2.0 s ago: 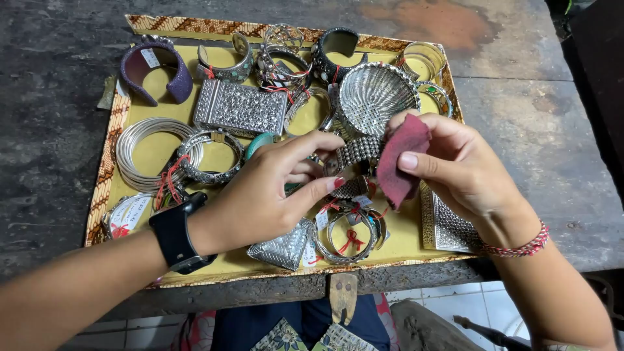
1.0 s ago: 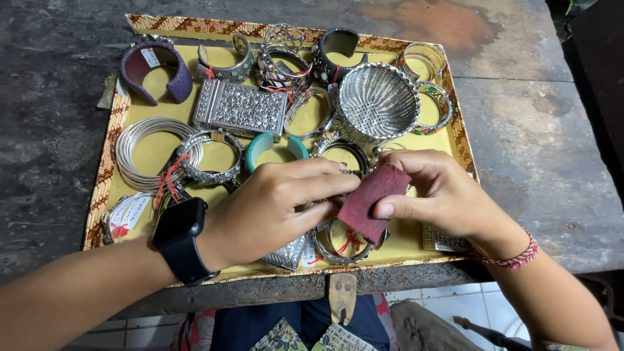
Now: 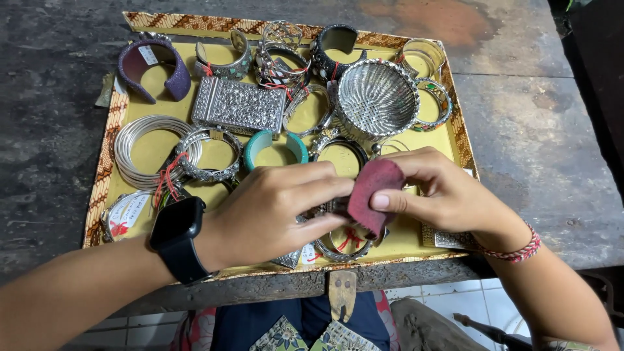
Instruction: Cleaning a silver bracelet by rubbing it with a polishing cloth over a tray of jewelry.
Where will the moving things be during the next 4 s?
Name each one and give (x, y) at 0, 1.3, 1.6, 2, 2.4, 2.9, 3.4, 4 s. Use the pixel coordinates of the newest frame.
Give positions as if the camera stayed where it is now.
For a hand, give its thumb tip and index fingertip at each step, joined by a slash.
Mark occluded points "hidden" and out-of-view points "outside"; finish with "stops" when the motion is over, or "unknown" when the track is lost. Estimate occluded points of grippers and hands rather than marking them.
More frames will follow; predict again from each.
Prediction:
silver beaded bracelet watch: (333, 207) (325, 208) (331, 206) (331, 201) (323, 206) (324, 202) stops
maroon polishing cloth: (373, 195) (366, 204) (371, 202) (373, 194) (369, 204) (365, 210) stops
left hand: (345, 221)/(354, 190) (333, 224)/(334, 203) (333, 212)/(337, 202) (344, 219)/(340, 198) (336, 223)/(347, 192) (335, 222)/(350, 188) (335, 223)/(350, 189) (334, 217)/(349, 179)
right hand: (372, 203)/(364, 204) (358, 208)/(367, 219) (358, 209)/(360, 214) (363, 198)/(360, 207) (359, 202)/(379, 217) (360, 208)/(357, 213) (360, 209)/(359, 214) (360, 200)/(341, 195)

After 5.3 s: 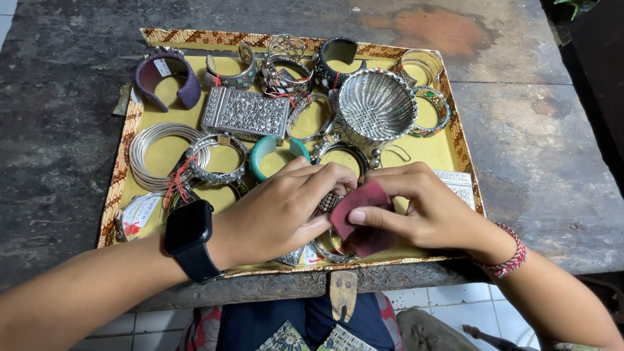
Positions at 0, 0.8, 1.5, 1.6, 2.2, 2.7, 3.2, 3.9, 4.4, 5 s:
silver beaded bracelet watch: (331, 201) (330, 198) (337, 200) (335, 204) (338, 221) (338, 221) (337, 210) (335, 210) (340, 202) (341, 200)
maroon polishing cloth: (364, 217) (366, 216) (380, 215) (381, 214) (378, 215) (377, 215) (376, 211) (375, 201) (378, 197) (379, 196)
left hand: (336, 219)/(350, 188) (333, 218)/(349, 186) (350, 220)/(344, 197) (352, 223)/(340, 203) (349, 237)/(339, 217) (351, 238)/(341, 218) (348, 233)/(346, 207) (343, 222)/(347, 209) (340, 215)/(353, 198) (345, 219)/(352, 196)
right hand: (354, 219)/(344, 214) (354, 214)/(343, 210) (365, 211)/(361, 213) (365, 199)/(357, 202) (359, 218)/(383, 227) (356, 222)/(359, 230) (357, 230)/(393, 214) (358, 222)/(370, 215) (365, 219)/(372, 209) (362, 215)/(362, 204)

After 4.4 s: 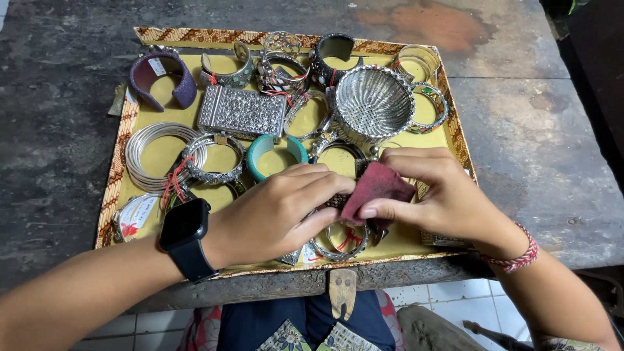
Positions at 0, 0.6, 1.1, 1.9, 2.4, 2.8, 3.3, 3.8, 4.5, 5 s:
silver beaded bracelet watch: (338, 200) (339, 198) (344, 193) (349, 200) (346, 196) (347, 188) (349, 189) (351, 193) (351, 185) (351, 199)
maroon polishing cloth: (376, 194) (378, 193) (384, 190) (384, 197) (390, 193) (392, 190) (394, 190) (397, 187) (392, 188) (399, 195)
left hand: (338, 212)/(351, 195) (343, 217)/(350, 194) (339, 210)/(352, 185) (343, 217)/(357, 198) (346, 219)/(350, 190) (346, 206)/(347, 181) (348, 207)/(348, 180) (349, 209)/(348, 186) (347, 205)/(345, 179) (349, 216)/(352, 191)
right hand: (364, 217)/(371, 207) (361, 212)/(360, 201) (369, 214)/(362, 197) (367, 221)/(366, 204) (369, 198)/(365, 207) (377, 188)/(372, 203) (376, 188)/(372, 206) (381, 190)/(372, 204) (368, 206)/(370, 182) (380, 182)/(379, 200)

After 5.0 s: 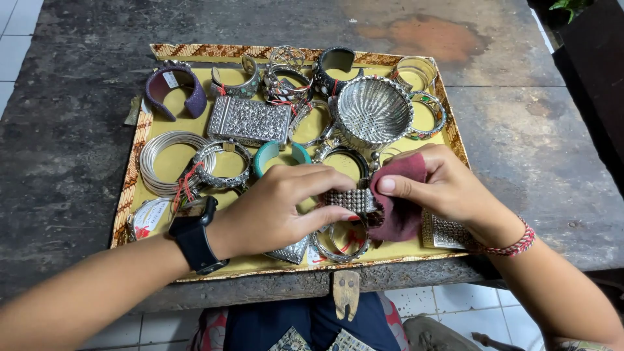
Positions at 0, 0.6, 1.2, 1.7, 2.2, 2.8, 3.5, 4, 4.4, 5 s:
silver beaded bracelet watch: (351, 200) (345, 199) (351, 156) (349, 150) (352, 169) (350, 176) (349, 176) (344, 173) (341, 185) (329, 155)
maroon polishing cloth: (397, 197) (382, 199) (425, 133) (406, 161) (384, 181) (376, 187) (375, 188) (372, 189) (371, 200) (371, 172)
left hand: (349, 217)/(352, 193) (351, 214)/(353, 193) (335, 185)/(331, 170) (333, 168)/(343, 169) (341, 184)/(355, 181) (343, 185)/(353, 174) (340, 183)/(352, 167) (336, 185)/(346, 162) (335, 202)/(343, 172) (334, 160)/(336, 154)
right hand: (378, 184)/(378, 203) (366, 189)/(356, 183) (432, 124)/(423, 110) (410, 151)/(407, 141) (378, 174)/(376, 159) (370, 184)/(373, 167) (366, 181)/(364, 165) (373, 177)/(361, 160) (376, 192)/(362, 175) (352, 152)/(373, 165)

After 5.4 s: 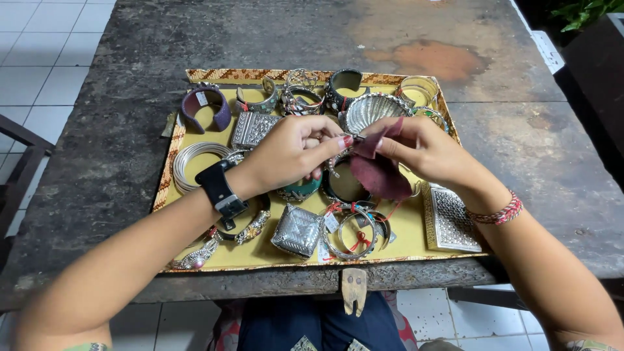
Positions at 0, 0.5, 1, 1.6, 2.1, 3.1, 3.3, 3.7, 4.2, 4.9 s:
silver beaded bracelet watch: (346, 143) (342, 151) (346, 150) (348, 150) (346, 150) (346, 155) (346, 152) (346, 155) (346, 156) (354, 154)
maroon polishing cloth: (378, 163) (368, 171) (369, 167) (373, 171) (372, 169) (369, 173) (371, 173) (367, 176) (366, 171) (368, 170)
left hand: (342, 143)/(347, 144) (338, 159)/(344, 156) (336, 157)/(341, 154) (336, 157)/(339, 152) (334, 158)/(342, 150) (336, 167)/(343, 156) (334, 161)/(340, 153) (335, 167)/(342, 155) (336, 170)/(342, 156) (345, 180)/(345, 165)
right hand: (370, 142)/(358, 145) (363, 158)/(358, 153) (360, 153)/(354, 151) (369, 156)/(355, 148) (362, 154)/(355, 149) (360, 160)/(357, 151) (364, 158)/(356, 152) (361, 163)/(361, 152) (358, 161)/(354, 149) (362, 165)/(347, 142)

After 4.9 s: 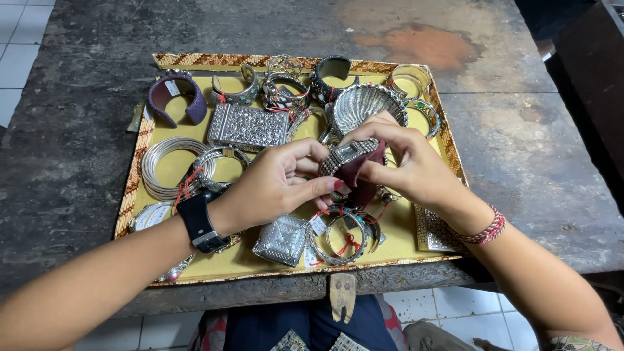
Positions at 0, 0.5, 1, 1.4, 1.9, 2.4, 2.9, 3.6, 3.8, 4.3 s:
silver beaded bracelet watch: (346, 156) (347, 157) (344, 153) (343, 157) (334, 165) (328, 172) (330, 171) (326, 180) (326, 177) (319, 167)
left hand: (337, 185)/(336, 168) (338, 186)/(339, 174) (333, 176)/(337, 167) (332, 178)/(339, 161) (329, 178)/(339, 157) (329, 181)/(337, 165) (327, 181)/(337, 165) (331, 188)/(340, 178) (332, 186)/(341, 172) (324, 175)/(335, 163)
right hand: (355, 168)/(338, 143) (368, 164)/(336, 148) (371, 154)/(341, 141) (345, 168)/(344, 147) (350, 171)/(344, 151) (350, 170)/(350, 163) (350, 178)/(350, 168) (345, 168)/(347, 178) (353, 157)/(351, 174) (349, 174)/(353, 170)

